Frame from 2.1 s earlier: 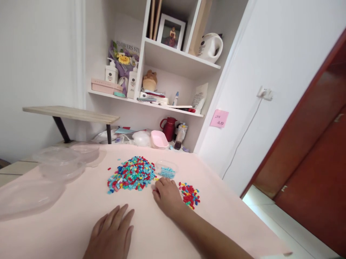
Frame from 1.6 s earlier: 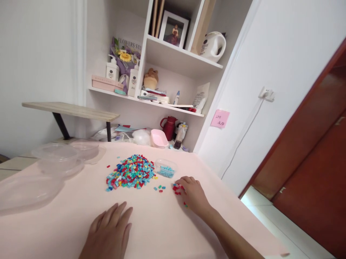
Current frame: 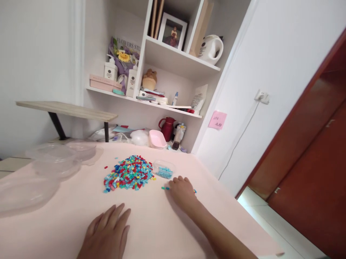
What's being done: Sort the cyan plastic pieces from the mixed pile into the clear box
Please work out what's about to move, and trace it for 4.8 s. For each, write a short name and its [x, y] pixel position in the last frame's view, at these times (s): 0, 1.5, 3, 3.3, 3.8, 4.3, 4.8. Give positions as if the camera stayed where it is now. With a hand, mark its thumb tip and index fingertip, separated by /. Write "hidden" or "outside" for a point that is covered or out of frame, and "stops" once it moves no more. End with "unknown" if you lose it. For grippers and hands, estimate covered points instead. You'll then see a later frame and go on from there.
right hand: [173, 187]/[171, 189] [154, 185]/[144, 182] [152, 189]/[141, 185] [154, 185]/[146, 184] [156, 191]/[146, 187] [158, 191]/[152, 190] [157, 185]/[150, 185]

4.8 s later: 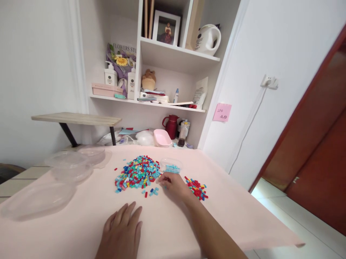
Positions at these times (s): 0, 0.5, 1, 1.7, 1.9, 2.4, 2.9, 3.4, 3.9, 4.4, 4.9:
right hand: [165, 183]/[159, 183] [169, 190]/[168, 189] [182, 161]/[180, 159] [160, 190]/[155, 189] [161, 189]/[158, 189] [179, 162]/[176, 159] [156, 187]/[149, 184] [158, 187]/[152, 187] [179, 162]/[176, 158] [158, 192]/[154, 190] [161, 189]/[154, 185]

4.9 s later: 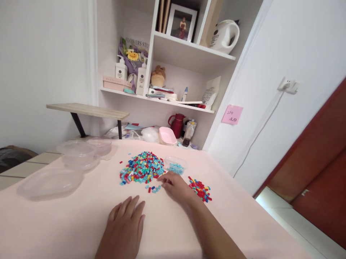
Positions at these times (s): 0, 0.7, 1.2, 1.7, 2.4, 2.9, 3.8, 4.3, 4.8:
cyan plastic piece: hidden hidden hidden hidden [157, 189] [159, 183] hidden hidden hidden
cyan plastic piece: hidden hidden hidden hidden [154, 191] [154, 191] [154, 191] [159, 181] hidden
right hand: [164, 186]/[157, 181] [183, 161]/[182, 156] [166, 181]/[161, 183] [161, 186]/[151, 189] [172, 180]/[162, 180] [164, 181]/[160, 181] [155, 196]/[155, 192] [162, 182]/[161, 183] [186, 159]/[181, 157]

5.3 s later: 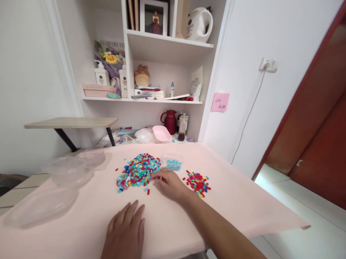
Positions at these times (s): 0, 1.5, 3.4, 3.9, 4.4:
right hand: [158, 182]/[151, 181] [165, 167]/[161, 169] [175, 188]/[173, 186] [168, 239]/[160, 217] [170, 233]/[160, 216]

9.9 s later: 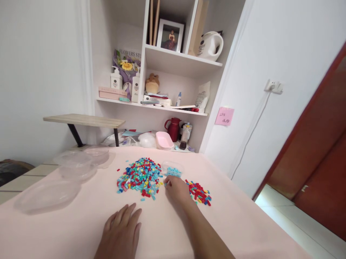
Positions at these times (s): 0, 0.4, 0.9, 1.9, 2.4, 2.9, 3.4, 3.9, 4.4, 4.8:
right hand: [170, 186]/[165, 185] [173, 169]/[173, 169] [172, 171]/[168, 170] [165, 191]/[159, 190] [182, 165]/[182, 165] [181, 165]/[180, 163] [160, 195]/[154, 188] [160, 193]/[155, 192] [162, 182]/[162, 184] [180, 165]/[180, 163]

